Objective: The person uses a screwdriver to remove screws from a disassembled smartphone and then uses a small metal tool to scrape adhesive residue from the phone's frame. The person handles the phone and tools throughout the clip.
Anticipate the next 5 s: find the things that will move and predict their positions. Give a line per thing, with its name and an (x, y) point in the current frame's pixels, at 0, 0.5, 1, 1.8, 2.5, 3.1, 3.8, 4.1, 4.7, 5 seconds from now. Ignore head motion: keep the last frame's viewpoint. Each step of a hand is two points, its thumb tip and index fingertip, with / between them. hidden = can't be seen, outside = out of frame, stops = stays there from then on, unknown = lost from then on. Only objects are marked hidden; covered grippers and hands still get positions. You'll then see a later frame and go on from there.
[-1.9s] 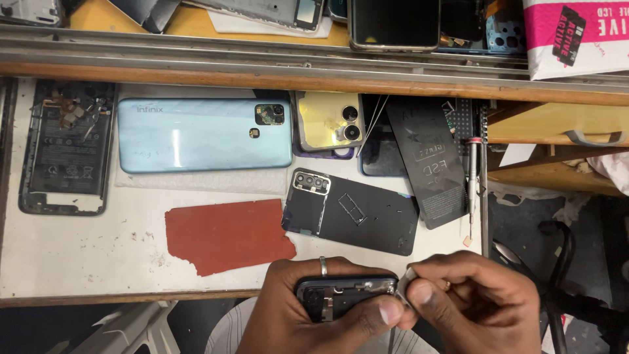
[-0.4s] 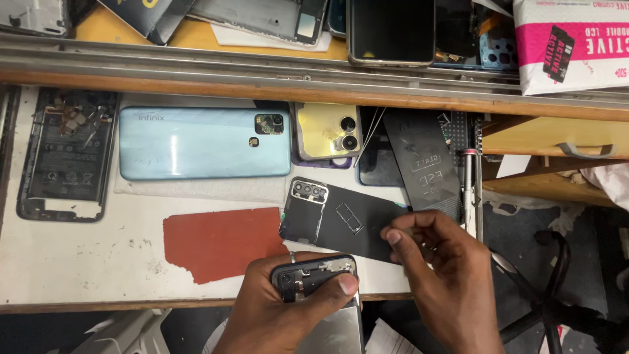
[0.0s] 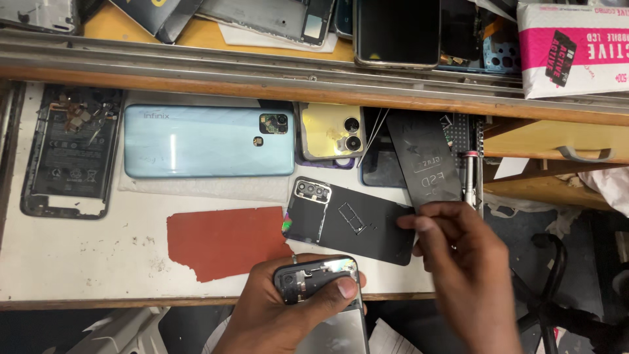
disassembled black smartphone with silver plate: (329, 326) (357, 339) (352, 334) (349, 329) (368, 346) (370, 346) (371, 342) (367, 336) (349, 318) (337, 323)
small flat metal scraper: hidden (391, 281) (406, 265) (350, 277) (358, 294) (363, 286) hidden hidden hidden hidden
left hand: (352, 284)/(355, 278) (371, 315)/(358, 290) (374, 308)/(364, 286) (378, 328)/(374, 305) (348, 312)/(344, 293) (350, 316)/(342, 298) (364, 301)/(375, 298) (365, 313)/(373, 310) (359, 302)/(368, 275) (342, 297)/(351, 266)
right hand: (422, 224)/(421, 214) (406, 295)/(400, 285) (412, 276)/(420, 243) (369, 283)/(357, 266) (370, 297)/(362, 290) (377, 283)/(370, 274) (378, 285)/(381, 281) (362, 283)/(367, 284) (378, 247)/(377, 237) (387, 230)/(384, 222)

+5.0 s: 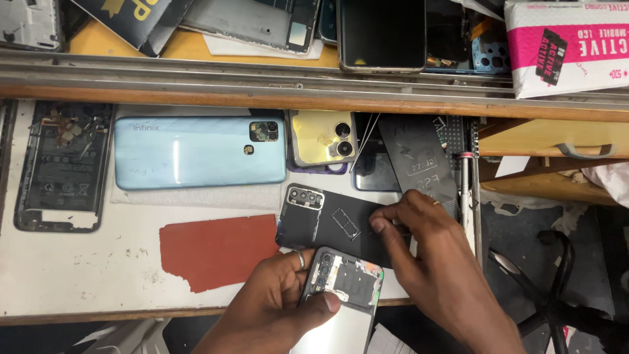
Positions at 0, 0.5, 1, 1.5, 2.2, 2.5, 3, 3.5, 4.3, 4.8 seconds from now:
disassembled black smartphone with silver plate: (334, 325) (344, 321) (360, 320) (378, 297) (392, 296) (430, 294) (384, 300) (345, 270) (335, 252) (329, 245)
small flat metal scraper: hidden hidden hidden hidden hidden hidden hidden (408, 330) (385, 303) (379, 292)
left hand: (338, 299)/(348, 267) (346, 308)/(351, 248) (343, 296)/(363, 263) (352, 297)/(369, 256) (306, 244)/(336, 241) (334, 281)/(364, 246) (396, 353)/(376, 268) (383, 333)/(350, 241) (377, 302)/(344, 239) (364, 286)/(331, 242)
right hand: (382, 231)/(379, 223) (384, 316)/(387, 314) (397, 306)/(400, 313) (388, 305)/(388, 282) (471, 281)/(483, 280) (550, 246)/(545, 244) (487, 156)/(481, 147) (427, 334)/(427, 320) (404, 306)/(396, 295) (395, 288)/(389, 281)

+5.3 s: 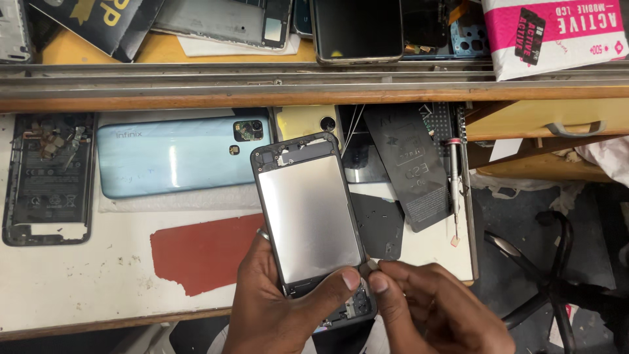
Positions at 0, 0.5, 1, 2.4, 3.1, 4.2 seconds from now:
disassembled black smartphone with silver plate: (313, 232) (314, 228) (319, 222) (314, 199) (289, 194) (382, 237)
small flat metal scraper: (368, 268) (372, 265) (372, 258) (381, 229) hidden hidden
left hand: (352, 268)/(322, 227) (355, 268)/(327, 225) (355, 260)/(326, 218) (351, 234)/(314, 199) (324, 232)/(301, 196) (368, 245)/(381, 211)
right hand: (384, 270)/(386, 263) (389, 269)/(393, 265) (386, 256)/(381, 245) (394, 227)/(386, 222) (382, 242)/(362, 241) (365, 266)/(364, 247)

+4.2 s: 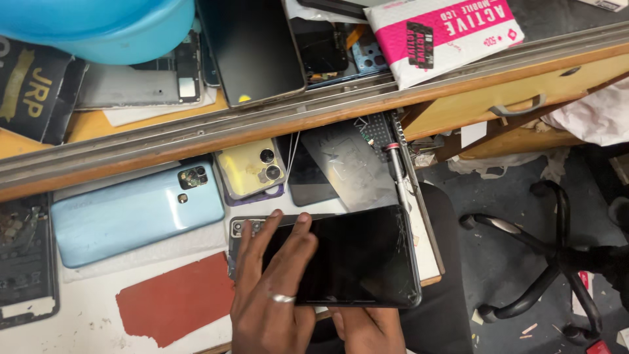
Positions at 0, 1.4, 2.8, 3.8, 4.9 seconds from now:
disassembled black smartphone with silver plate: (334, 258) (164, 234) (219, 260) (222, 256) (238, 243)
small flat metal scraper: hidden hidden (302, 286) (309, 280) (312, 267)
left hand: (310, 270)/(309, 237) (222, 250)/(186, 217) (271, 300)/(252, 247) (271, 292)/(260, 244) (272, 267)/(264, 230)
right hand: (332, 288)/(330, 268) (349, 272)/(345, 271) (316, 294)/(317, 283) (325, 287)/(322, 275) (325, 263)/(318, 253)

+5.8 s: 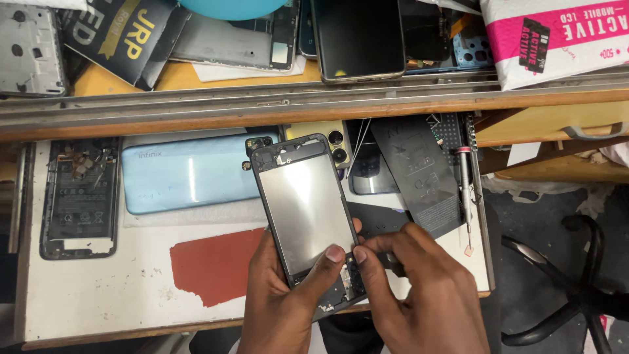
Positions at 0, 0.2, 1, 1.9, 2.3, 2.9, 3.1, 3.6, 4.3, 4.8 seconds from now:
disassembled black smartphone with silver plate: (310, 224) (305, 226) (292, 230) (299, 232) (302, 235) (302, 233) (298, 218) (305, 200) (301, 209) (301, 232)
small flat metal scraper: hidden hidden (408, 263) (371, 284) (370, 295) (396, 261) (410, 257) hidden hidden hidden
left hand: (341, 247)/(327, 216) (336, 239)/(323, 210) (326, 271)/(314, 221) (342, 285)/(325, 227) (348, 298)/(329, 232) (343, 273)/(325, 226) (338, 263)/(315, 222) (344, 236)/(313, 190) (339, 250)/(315, 194) (303, 270)/(311, 206)
right hand: (367, 254)/(371, 250) (374, 244)/(375, 242) (420, 273)/(413, 250) (383, 292)/(387, 277) (386, 290)/(385, 275) (396, 268)/(393, 254) (397, 259)/(394, 251) (391, 253)/(394, 243) (449, 255)/(442, 248) (358, 334)/(354, 281)

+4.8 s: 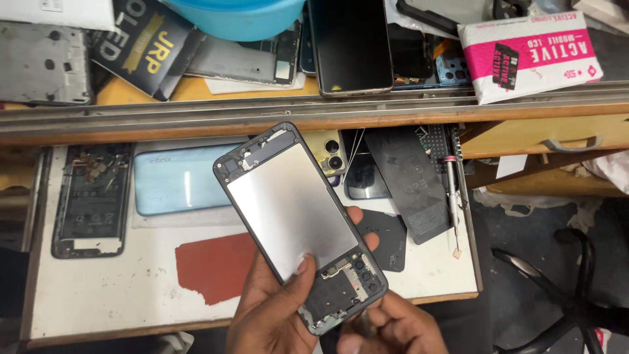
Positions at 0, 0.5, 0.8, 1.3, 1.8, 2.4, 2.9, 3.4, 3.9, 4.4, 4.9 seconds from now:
disassembled black smartphone with silver plate: (300, 226) (312, 256) (316, 287) (334, 289) (340, 286) (335, 280) (338, 287) (314, 278) (312, 274) (320, 275) (329, 289)
left hand: (301, 258)/(309, 204) (255, 276)/(320, 217) (221, 296)/(313, 231) (247, 282)/(327, 229) (264, 280)/(335, 231) (252, 285)/(337, 230) (244, 274)/(336, 225) (223, 277)/(318, 218) (228, 281)/(315, 218) (241, 278)/(327, 220) (221, 282)/(342, 225)
right hand: (352, 327)/(349, 279) (349, 338)/(347, 297) (359, 350)/(344, 309) (270, 314)/(269, 278) (281, 317)/(280, 289) (320, 291)/(317, 275) (341, 289)/(339, 280) outside/(386, 348) outside/(366, 348) outside/(375, 342) outside

